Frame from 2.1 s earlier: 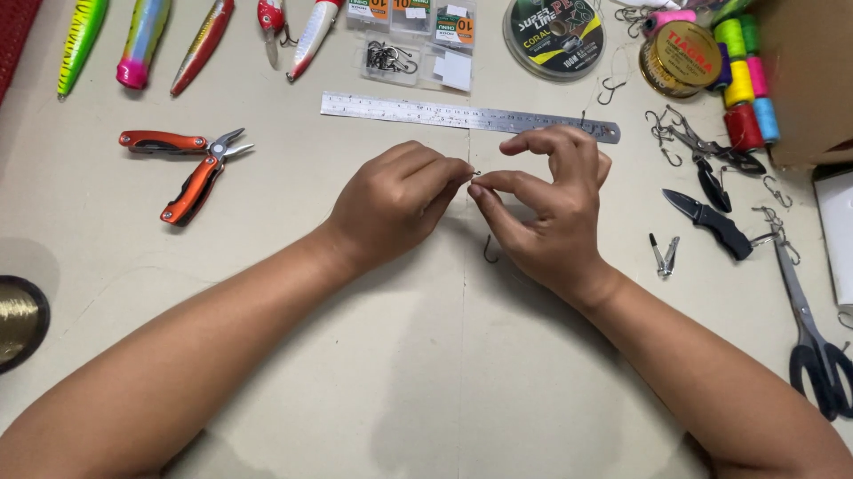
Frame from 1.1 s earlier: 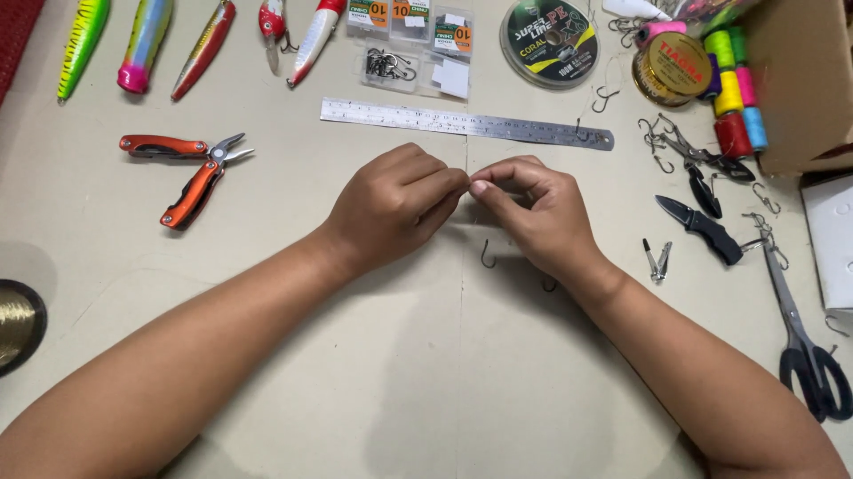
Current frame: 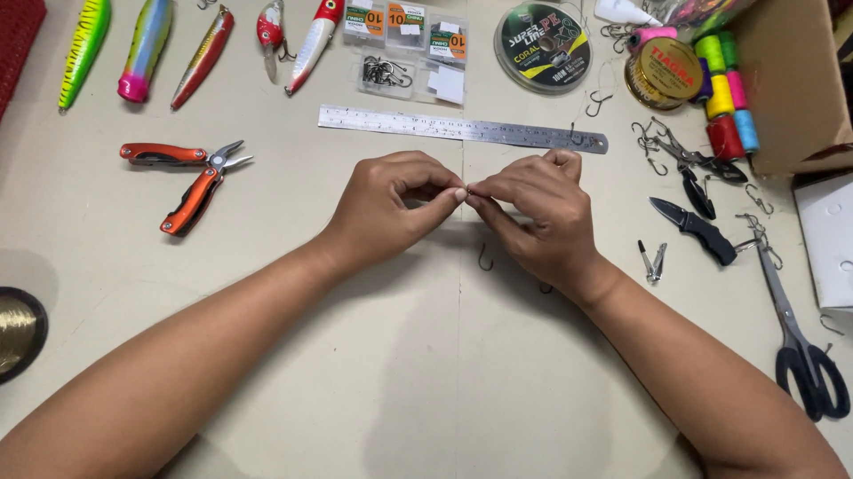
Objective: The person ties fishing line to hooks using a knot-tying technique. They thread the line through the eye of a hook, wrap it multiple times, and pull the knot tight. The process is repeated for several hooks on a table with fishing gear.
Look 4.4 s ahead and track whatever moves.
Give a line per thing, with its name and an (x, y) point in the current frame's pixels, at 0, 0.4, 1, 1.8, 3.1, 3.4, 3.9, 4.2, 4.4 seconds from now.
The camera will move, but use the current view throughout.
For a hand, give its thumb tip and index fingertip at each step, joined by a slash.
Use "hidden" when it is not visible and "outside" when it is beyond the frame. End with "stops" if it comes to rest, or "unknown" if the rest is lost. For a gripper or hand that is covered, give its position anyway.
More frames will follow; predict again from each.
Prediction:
small dark fishing hook: (465, 189) (472, 197) (482, 200) stops
thin clear fishing line: (467, 190) (473, 198) (488, 199) stops
left hand: (456, 194)/(463, 183) (462, 199)/(471, 195) (468, 187)/(477, 164) (464, 193)/(478, 185) (462, 192)/(479, 173) (465, 199)/(481, 181) (469, 203)/(484, 184) stops
right hand: (474, 192)/(470, 188) (482, 190)/(477, 191) (498, 195)/(492, 204) (493, 196)/(492, 203) (494, 189)/(490, 194) stops

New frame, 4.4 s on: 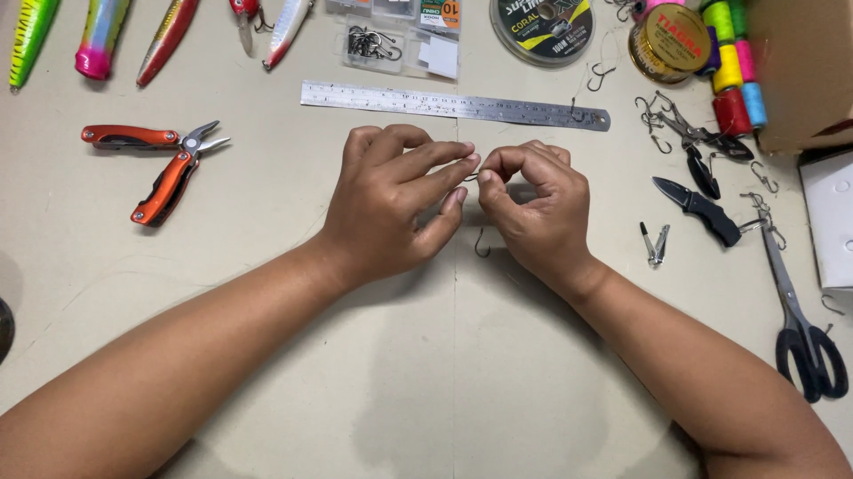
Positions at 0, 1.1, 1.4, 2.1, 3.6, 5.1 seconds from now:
small dark fishing hook: (472, 176) (472, 178) (473, 177) (473, 176) (475, 168) (455, 185)
thin clear fishing line: (477, 173) (477, 175) (478, 175) (480, 173) (484, 167) (463, 184)
left hand: (462, 190)/(477, 166) (461, 189)/(480, 165) (462, 191)/(479, 166) (461, 189)/(477, 169) (463, 193)/(474, 149) (487, 189)/(477, 200)
right hand: (485, 170)/(482, 176) (486, 173)/(482, 178) (485, 170)/(481, 175) (487, 169)/(484, 175) (496, 160)/(491, 159) (477, 183)/(467, 180)

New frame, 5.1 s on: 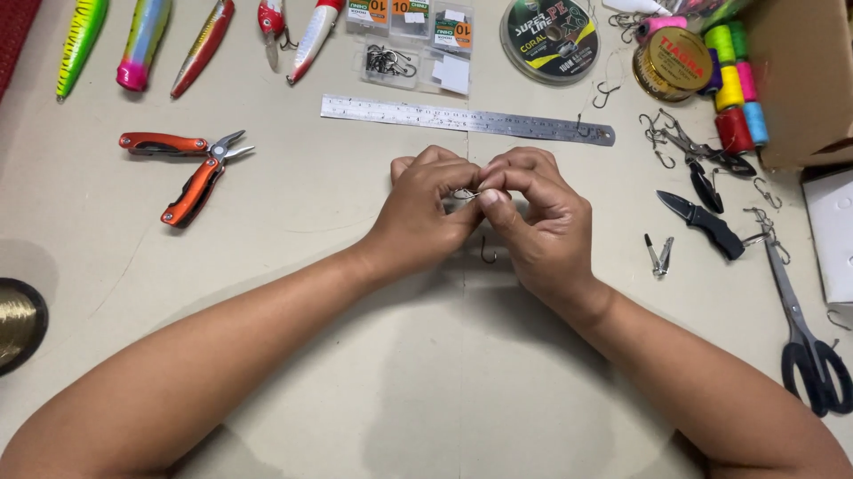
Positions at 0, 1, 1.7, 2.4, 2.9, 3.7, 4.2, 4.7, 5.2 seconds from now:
small dark fishing hook: (467, 194) (491, 161) (486, 171) (480, 173) (471, 177) (468, 168) (474, 179) (458, 187) (451, 192)
thin clear fishing line: (475, 194) (506, 163) (487, 173) (483, 176) (474, 180) (480, 171) (474, 188) (461, 205) (458, 208)
left hand: (497, 199)/(487, 210) (481, 188)/(486, 132) (473, 171)/(474, 171) (465, 163)/(474, 169) (458, 165)/(470, 168) (449, 150)/(461, 156) (458, 168)/(472, 176) (448, 161)/(458, 121) (223, 220)/(188, 165)
right hand: (488, 193)/(479, 190) (521, 165)/(513, 158) (493, 169)/(491, 168) (490, 175)/(484, 175) (482, 182)/(477, 181) (500, 169)/(487, 175) (485, 179)/(473, 185) (483, 194)/(475, 203) (471, 197)/(469, 210)

